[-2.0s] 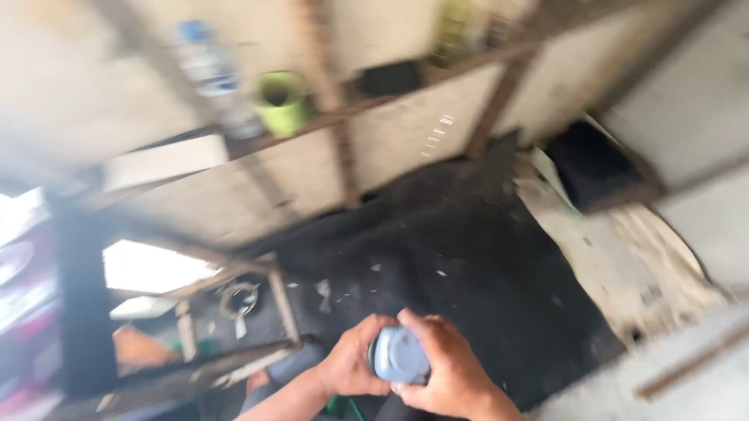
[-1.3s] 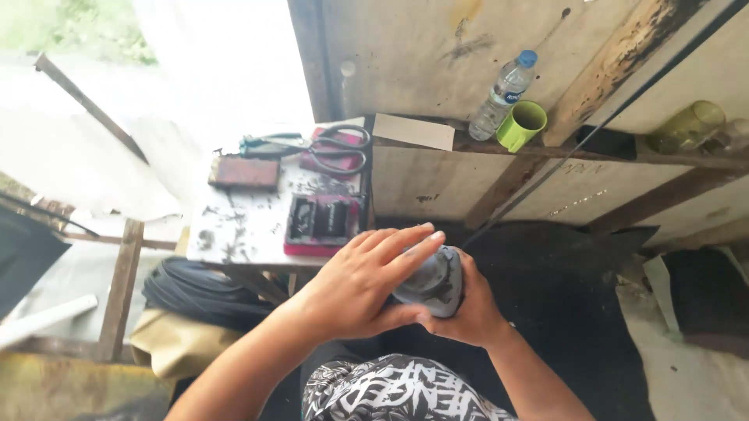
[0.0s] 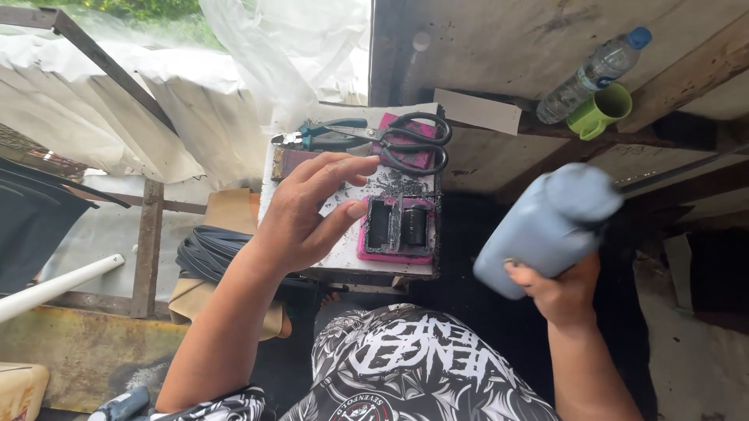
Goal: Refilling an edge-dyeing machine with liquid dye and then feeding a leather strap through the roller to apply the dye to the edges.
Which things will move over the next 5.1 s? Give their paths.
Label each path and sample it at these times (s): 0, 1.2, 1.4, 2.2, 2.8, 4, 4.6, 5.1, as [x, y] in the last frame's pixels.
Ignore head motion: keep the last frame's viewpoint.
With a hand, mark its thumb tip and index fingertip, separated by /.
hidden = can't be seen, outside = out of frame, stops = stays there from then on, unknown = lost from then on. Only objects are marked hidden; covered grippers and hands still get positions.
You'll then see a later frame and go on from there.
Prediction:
grey-blue dye bottle: [541, 232] [490, 261] [502, 249] [512, 215] [497, 210] [510, 200] [493, 212] [492, 219]
grey bottle cap: [583, 194] [489, 236] [502, 229] [499, 184] [473, 177] [507, 167] [491, 180] [486, 187]
left hand: [366, 204]/[379, 156] [495, 265]/[491, 209] [519, 243]/[498, 194] [502, 218]/[479, 163] [490, 203]/[446, 156] [501, 199]/[526, 130] [517, 204]/[453, 175] [493, 216]/[460, 167]
right hand: [508, 272]/[546, 222] [465, 286]/[499, 232] [468, 267]/[520, 222] [481, 248]/[530, 183] [476, 239]/[518, 173] [483, 233]/[535, 174] [468, 243]/[513, 184] [470, 246]/[511, 188]

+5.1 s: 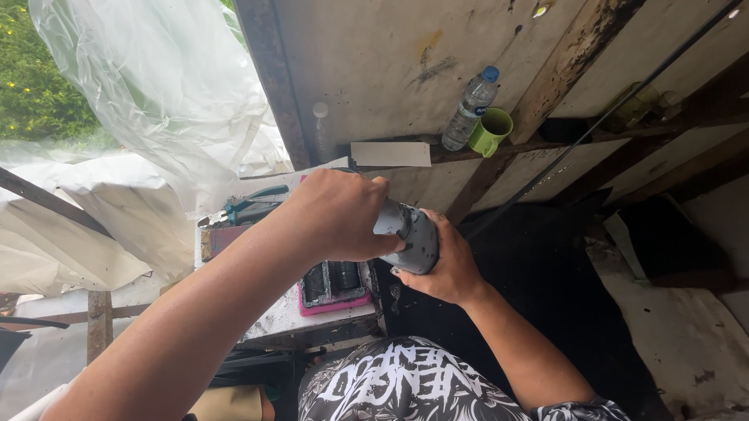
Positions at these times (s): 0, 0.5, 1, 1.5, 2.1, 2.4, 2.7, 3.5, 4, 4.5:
grey-blue dye bottle: [415, 243] [412, 239] [413, 237] [412, 237] [409, 239] [405, 240] [393, 241] [387, 227] stops
grey bottle cap: [389, 219] [383, 220] [381, 218] [385, 220] [364, 208] [333, 212] [291, 242] [271, 265] stops
left hand: [400, 242]/[365, 207] [377, 244]/[377, 196] [389, 241]/[372, 198] [385, 249]/[383, 194] [388, 209]/[344, 203] [338, 228]/[332, 193] [289, 255]/[302, 222] [268, 289]/[269, 248] [274, 291]/[270, 247] [276, 291]/[273, 245]
right hand: [405, 273]/[422, 213] [400, 272]/[420, 211] [404, 272]/[421, 210] [401, 272]/[419, 209] [405, 268]/[419, 212] [405, 262]/[414, 212] [397, 259]/[402, 212] [398, 235]/[363, 216] [398, 233]/[358, 217] [394, 233]/[356, 216]

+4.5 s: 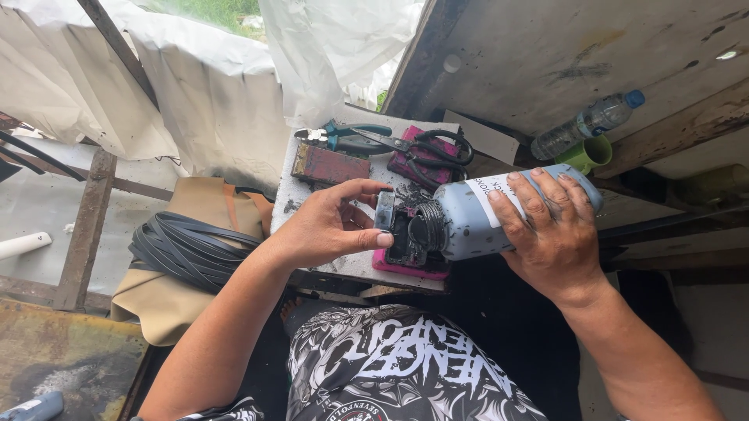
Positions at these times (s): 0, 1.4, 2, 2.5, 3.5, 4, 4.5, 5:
grey-blue dye bottle: [501, 214] [497, 214] [493, 217] [491, 214] [487, 221] [475, 226] stops
grey bottle cap: [385, 213] [390, 209] [393, 211] [395, 210] [415, 207] [409, 201] [412, 209] [403, 201]
left hand: [388, 242]/[384, 192] [397, 238]/[388, 187] [401, 241]/[390, 190] [404, 240]/[392, 188] [422, 245]/[410, 174] [419, 237]/[402, 166] [419, 239]/[413, 177] [406, 233]/[407, 172]
right hand: [497, 226]/[490, 197] [496, 225]/[495, 193] [493, 229]/[494, 194] [489, 227]/[493, 189] [478, 268]/[506, 190] [468, 271]/[495, 196] [467, 268]/[496, 196] [471, 274]/[498, 199]

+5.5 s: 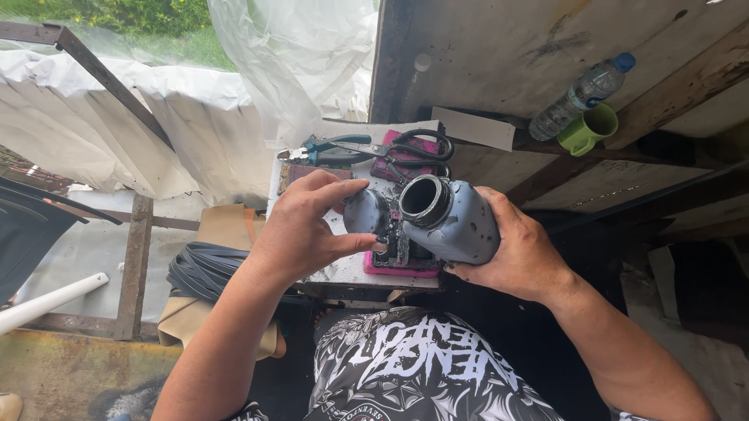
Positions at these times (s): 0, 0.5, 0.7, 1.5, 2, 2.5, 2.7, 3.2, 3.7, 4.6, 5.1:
grey-blue dye bottle: [456, 223] [461, 226] [461, 228] [464, 237] [468, 233] [475, 226] [479, 226] [494, 235] [518, 236] [577, 260] [609, 303]
grey bottle cap: [365, 214] [384, 208] [396, 207] [424, 214] [437, 209] [449, 198] [454, 199] [501, 202] [525, 201] [603, 219] [646, 277]
left hand: [377, 247]/[363, 185] [396, 243]/[381, 177] [409, 242]/[394, 176] [437, 256]/[432, 170] [442, 273]/[453, 165] [453, 221]/[459, 163] [458, 223]/[468, 169] [501, 230]/[520, 177] [528, 231]/[549, 177] [591, 315]/[610, 147] [592, 351]/[592, 276]
right hand: [454, 268]/[469, 188] [456, 271]/[473, 193] [456, 274]/[475, 193] [458, 279]/[476, 199] [460, 275]/[482, 195] [465, 268]/[491, 193] [470, 266]/[498, 192] [480, 279]/[510, 206] [499, 272]/[538, 209] [564, 297]/[599, 218] [640, 343]/[647, 275]

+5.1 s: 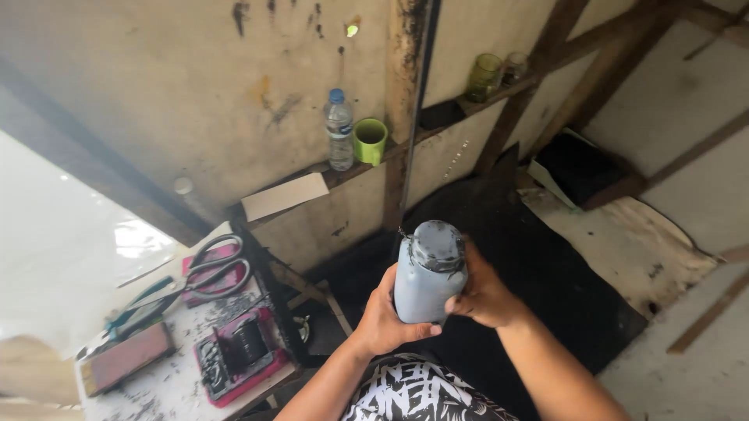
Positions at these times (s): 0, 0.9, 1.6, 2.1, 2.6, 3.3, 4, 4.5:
grey-blue dye bottle: [427, 281] [436, 307] [427, 300] [428, 297] [432, 296] [432, 297] [388, 296] [352, 318]
grey bottle cap: [437, 243] [463, 281] [451, 267] [455, 272] [463, 265] [463, 272] [392, 270] [346, 296]
left hand: [437, 329]/[415, 262] [443, 348]/[425, 282] [443, 335]/[415, 274] [439, 332]/[415, 272] [443, 332]/[416, 270] [441, 333]/[416, 275] [410, 322]/[367, 277] [382, 334]/[330, 304]
right hand: [450, 304]/[440, 239] [482, 309]/[439, 266] [433, 286]/[458, 258] [470, 303]/[440, 253] [446, 283]/[477, 262] [461, 302]/[458, 258] [429, 177]/[428, 176] [374, 155]/[379, 164]

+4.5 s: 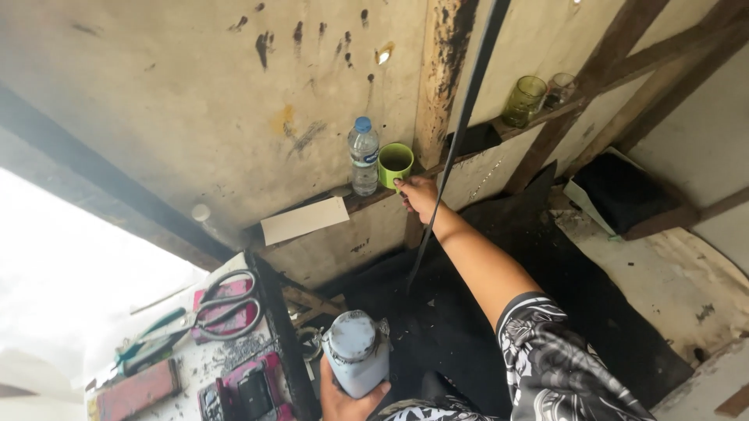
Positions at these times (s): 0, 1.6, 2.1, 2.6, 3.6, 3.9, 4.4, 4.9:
grey-blue dye bottle: [357, 360] hidden hidden [351, 321] [419, 164] [408, 155] [402, 144] [400, 147]
grey bottle cap: [352, 334] hidden hidden [330, 302] [421, 139] [412, 131] [405, 119] [409, 117]
lime green mug: [396, 166] [654, 84] [635, 56] [615, 67] [615, 67] [615, 67] [615, 67] hidden
right hand: [395, 180]/[399, 189] [633, 107]/[631, 113] [625, 78]/[622, 80] [616, 99]/[615, 106] [411, 198]/[426, 169] [397, 177]/[418, 151] [392, 176]/[420, 143] [464, 187]/[484, 177]

